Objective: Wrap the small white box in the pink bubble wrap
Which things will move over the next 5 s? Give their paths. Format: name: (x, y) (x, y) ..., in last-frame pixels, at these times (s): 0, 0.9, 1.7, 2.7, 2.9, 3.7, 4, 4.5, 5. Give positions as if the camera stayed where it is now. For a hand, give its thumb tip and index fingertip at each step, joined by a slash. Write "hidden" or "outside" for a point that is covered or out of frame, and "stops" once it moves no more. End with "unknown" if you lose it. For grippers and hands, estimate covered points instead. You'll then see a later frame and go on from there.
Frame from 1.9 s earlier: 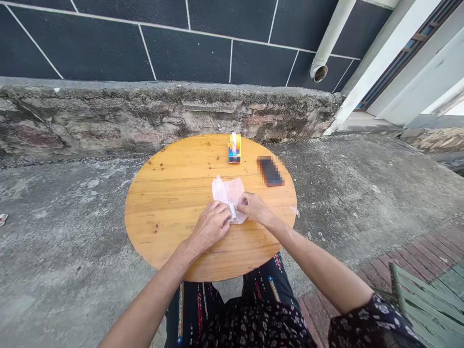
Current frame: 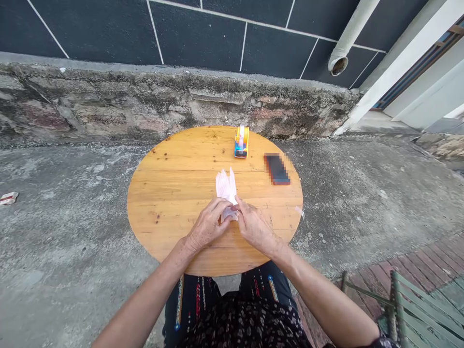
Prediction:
right hand: (239, 216)/(231, 196) (237, 216)/(230, 197) (245, 197)/(237, 192) (231, 193)/(230, 198) (230, 193)/(226, 197) (238, 194)/(230, 199) (246, 202)/(235, 193) (240, 213)/(234, 191) (237, 223)/(233, 194)

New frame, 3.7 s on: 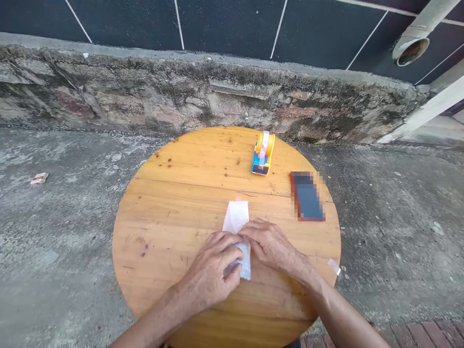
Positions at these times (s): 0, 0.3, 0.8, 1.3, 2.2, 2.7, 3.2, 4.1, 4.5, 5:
left hand: (235, 263)/(242, 267) (235, 263)/(242, 266) (235, 263)/(242, 266) (233, 264)/(242, 264) (235, 261)/(242, 264) (235, 259)/(241, 265) (236, 253)/(238, 244) (228, 265)/(236, 243) (225, 267)/(238, 245) (230, 266)/(236, 240)
right hand: (250, 237)/(238, 242) (260, 254)/(245, 239) (249, 271)/(244, 236) (244, 284)/(242, 240) (248, 268)/(241, 245) (244, 277)/(239, 251) (237, 254)/(237, 251) (241, 251)/(236, 244) (241, 240)/(239, 250) (233, 269)/(231, 250)

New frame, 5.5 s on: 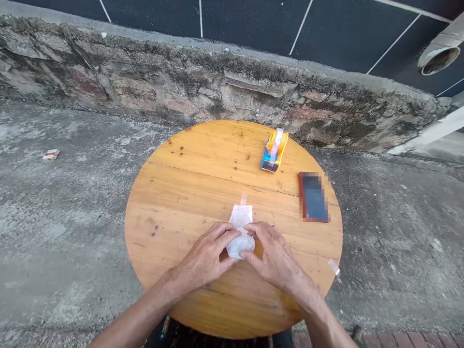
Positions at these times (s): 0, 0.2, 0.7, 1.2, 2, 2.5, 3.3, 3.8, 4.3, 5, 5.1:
small white box: (241, 246) (241, 246) (241, 246) (241, 244) (241, 244) (241, 244) (241, 243) (241, 240) (242, 238) stops
left hand: (238, 254)/(245, 236) (236, 254)/(245, 235) (234, 252)/(245, 234) (233, 252)/(244, 234) (233, 252)/(244, 234) (234, 252)/(245, 234) (235, 250)/(246, 231) (234, 250)/(245, 230) stops
right hand: (246, 251)/(243, 233) (251, 250)/(249, 235) (265, 226)/(261, 219) (249, 213)/(247, 212) (252, 214)/(248, 204) (245, 217)/(244, 215) (246, 214)/(246, 215) (245, 215)/(247, 202) (244, 220)/(247, 221) (248, 218)/(249, 223) (250, 219)/(249, 224)

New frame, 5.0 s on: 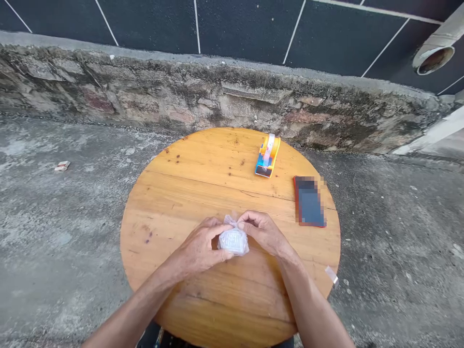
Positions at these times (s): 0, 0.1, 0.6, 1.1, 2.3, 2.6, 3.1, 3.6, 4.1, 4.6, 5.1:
pink bubble wrap: (233, 238) (233, 238) (235, 239) (234, 233) (234, 230) (233, 231) (232, 232) (232, 231) (230, 231) (235, 226) (234, 224)
small white box: (233, 242) (233, 241) (235, 242) (234, 231) (234, 229) (234, 230) (232, 231) (232, 231) (231, 230) (235, 226) (234, 223)
left hand: (229, 252)/(238, 231) (229, 252)/(238, 233) (229, 252)/(233, 232) (233, 241)/(227, 215) (237, 235)/(229, 204) (238, 234)/(230, 206) (238, 235)/(231, 206) (238, 234)/(232, 206) (238, 233)/(232, 208) (236, 230)/(230, 206) (236, 230)/(231, 205)
right hand: (238, 224)/(239, 229) (239, 224)/(239, 229) (244, 228)/(242, 234) (238, 250)/(239, 226) (248, 217)/(244, 214) (244, 218)/(240, 220) (241, 226)/(237, 229) (243, 229)/(235, 230) (246, 235)/(237, 232) (247, 237)/(245, 206) (244, 233)/(238, 217)

